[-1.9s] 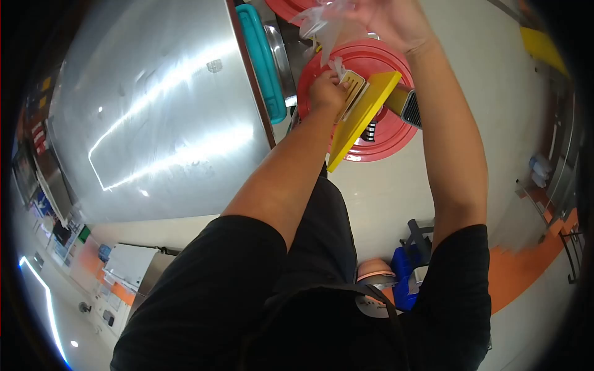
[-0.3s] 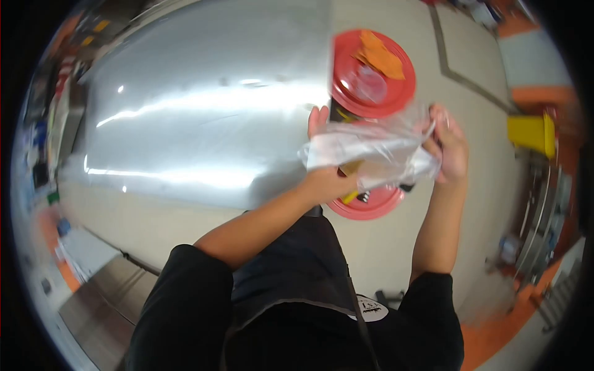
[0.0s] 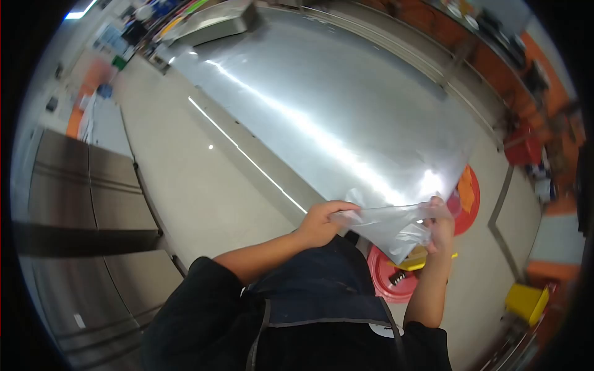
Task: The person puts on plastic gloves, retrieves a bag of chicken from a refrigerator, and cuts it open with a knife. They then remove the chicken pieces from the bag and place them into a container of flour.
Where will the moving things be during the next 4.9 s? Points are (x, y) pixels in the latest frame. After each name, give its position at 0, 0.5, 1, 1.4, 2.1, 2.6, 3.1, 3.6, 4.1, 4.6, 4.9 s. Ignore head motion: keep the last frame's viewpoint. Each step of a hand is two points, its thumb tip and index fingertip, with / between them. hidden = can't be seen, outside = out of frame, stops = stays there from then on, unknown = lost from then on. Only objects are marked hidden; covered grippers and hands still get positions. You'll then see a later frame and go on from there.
mesh strainer with red handle: hidden hidden (232, 15) (232, 15) (232, 15) (234, 23) (208, 16) (211, 13) (210, 14) (216, 13) (217, 13)
clear plastic glove: (394, 227) (162, 221) (137, 177) (124, 150) (148, 78) outside outside hidden hidden hidden hidden
clear plastic glove: hidden hidden hidden hidden (141, 103) (153, 76) (168, 54) (166, 54) (180, 53) (188, 54) (171, 55)
left hand: (349, 217)/(355, 210) (155, 217)/(164, 217) (131, 181)/(135, 181) (123, 153)/(126, 156) (135, 105)/(134, 107) (153, 75)/(150, 76) (176, 38)/(181, 40) (179, 41)/(179, 44) (187, 35)/(191, 38) (190, 41)/(195, 40) (175, 42)/(179, 44)
right hand: (434, 199)/(428, 199) (160, 226)/(157, 204) (134, 171)/(137, 169) (121, 146)/(121, 139) (151, 68)/(155, 68) (242, 6)/(245, 5) (210, 6)/(214, 3) (201, 21)/(205, 19) (201, 20)/(205, 19) (208, 18)/(212, 16) (210, 18)/(214, 17)

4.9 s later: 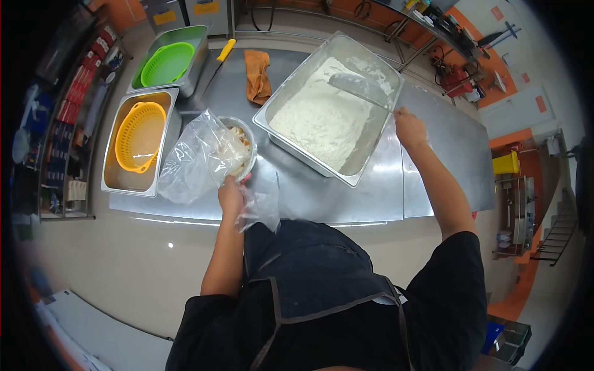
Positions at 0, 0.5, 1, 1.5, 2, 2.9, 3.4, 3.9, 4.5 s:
steel pan of flour: (329, 109) (329, 109) (329, 109) (329, 109) (329, 109) (321, 105) (235, 92) stops
mesh strainer with red handle: (359, 91) (363, 91) (443, 79) (421, 144) (405, 147) (414, 148) stops
metal bowl with clear plastic bag and scraps: (221, 152) (215, 152) (353, 123) (401, 153) (392, 150) stops
orange cloth: (257, 76) (257, 76) (257, 76) (257, 76) (257, 76) (222, 148) (277, 195) (325, 173) (325, 173)
clear plastic glove: hidden hidden (440, 176) (432, 212) (413, 193) (360, 183) (310, 153) (387, 187) (332, 295)
clear plastic glove: (260, 209) (249, 234) (325, 224) (389, 200) (363, 234) (211, 206) (284, 241) (373, 240) (352, 320)
left hand: (231, 173)/(244, 172) (221, 183)/(233, 181) (333, 158)/(342, 170) (403, 166)/(398, 175) (378, 207)/(371, 201) (222, 168)/(215, 171) (310, 206)/(298, 202) (368, 196)/(361, 190) (332, 307)/(328, 298)
right hand: (401, 118)/(396, 112) (397, 122)/(395, 118) (457, 131)/(448, 133) (433, 178)/(428, 180) (416, 182)/(415, 181) (359, 151)/(361, 142) (327, 111)/(322, 113) (424, 151)/(405, 152) (346, 306)/(336, 290)

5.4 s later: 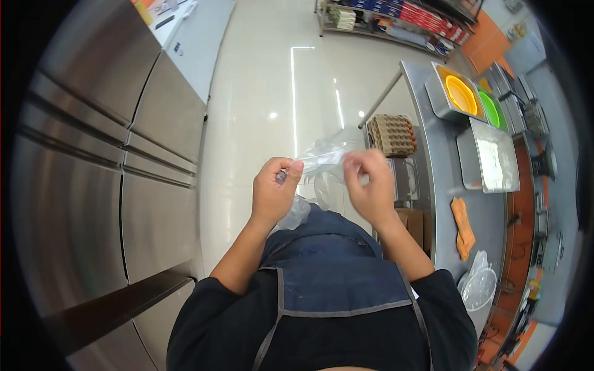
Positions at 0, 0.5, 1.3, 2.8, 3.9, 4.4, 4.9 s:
clear plastic glove: (325, 160) (332, 130) (347, 140) hidden hidden hidden hidden
clear plastic glove: (293, 213) (272, 197) hidden (384, 139) (340, 25) (347, 11) (331, 6)
left hand: (302, 161)/(298, 168) (339, 166)/(333, 165) (344, 182)/(348, 179) (373, 119)/(362, 96) (320, 17)/(319, 18) (332, 12)/(338, 18) (321, 13)/(322, 16)
right hand: (350, 160)/(351, 158) (351, 129)/(343, 117) (365, 132)/(345, 119) (387, 130)/(375, 119) (352, 17)/(351, 19) (364, 7)/(366, 0) (339, 18)/(338, 17)

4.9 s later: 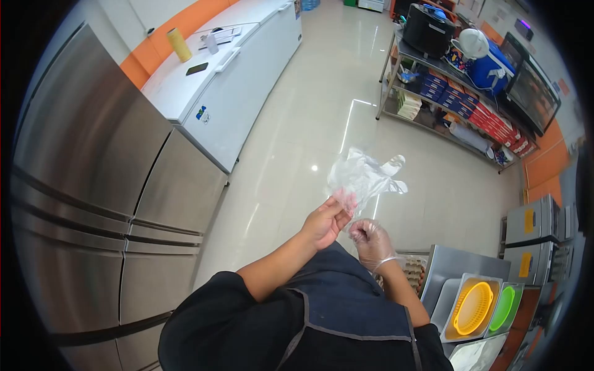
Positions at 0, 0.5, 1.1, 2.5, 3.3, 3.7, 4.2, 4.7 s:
clear plastic glove: (364, 176) (337, 179) (295, 104) (258, 24) (244, 16) (241, 19) (242, 19) hidden
left hand: (339, 198)/(344, 188) (329, 172)/(328, 170) (294, 105)/(296, 108) (255, 22)/(255, 23) (240, 19)/(243, 21) (237, 19)/(240, 25) (235, 18)/(239, 22) (228, 18)/(231, 26)
right hand: (354, 229)/(354, 226) (368, 170)/(367, 171) (311, 93)/(309, 80) (264, 20)/(265, 20) (249, 16)/(247, 15) stops

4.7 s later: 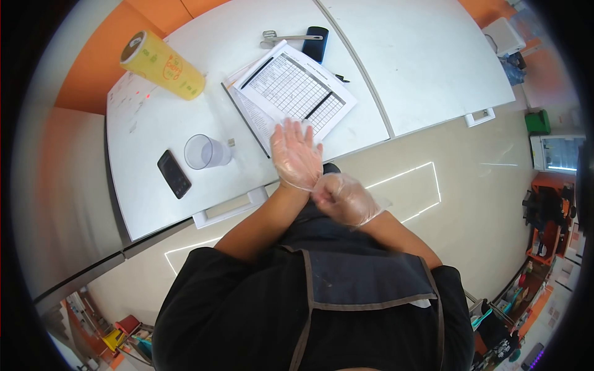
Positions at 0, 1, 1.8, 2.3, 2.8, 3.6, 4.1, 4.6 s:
steel refrigerator door: (79, 297) (79, 297) (79, 297) (79, 297) (79, 297) (75, 285) (67, 281) (70, 314)
left hand: (278, 126)/(296, 117) (205, 358)/(171, 325) outside (165, 370)/(160, 361) (227, 334)/(232, 332) (174, 341)/(177, 339) (148, 340)/(150, 338) (133, 321)/(132, 318)
right hand: (319, 194)/(322, 191) (256, 291)/(260, 285) (188, 365)/(185, 362) (164, 321)/(165, 322) (113, 271)/(112, 268) (93, 272)/(92, 269) (76, 277)/(75, 276) (112, 324)/(110, 320)

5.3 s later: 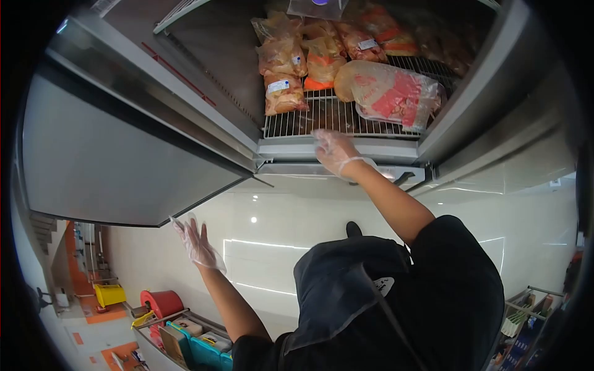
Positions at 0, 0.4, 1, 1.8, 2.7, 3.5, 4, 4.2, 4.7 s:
steel refrigerator door: (121, 162) (128, 153) (122, 148) (131, 135) (137, 128) hidden hidden hidden hidden
plastic food bag with red print: (388, 93) (381, 84) (368, 40) (387, 40) (387, 40) hidden hidden hidden hidden
clear bag of chicken with white label: (284, 95) (284, 95) (284, 95) (283, 94) (282, 111) (318, 203) (291, 370) outside outside
left hand: (187, 227)/(176, 221) (185, 184)/(176, 178) (195, 184)/(175, 177) (188, 172)/(182, 165) (260, 116)/(248, 103) (285, 194)/(315, 174) outside outside outside
right hand: (321, 148)/(318, 136) (357, 79)/(354, 80) (382, 34)/(388, 34) (274, 65)/(291, 59) (293, 86)/(294, 85) (320, 227)/(329, 224) outside outside outside

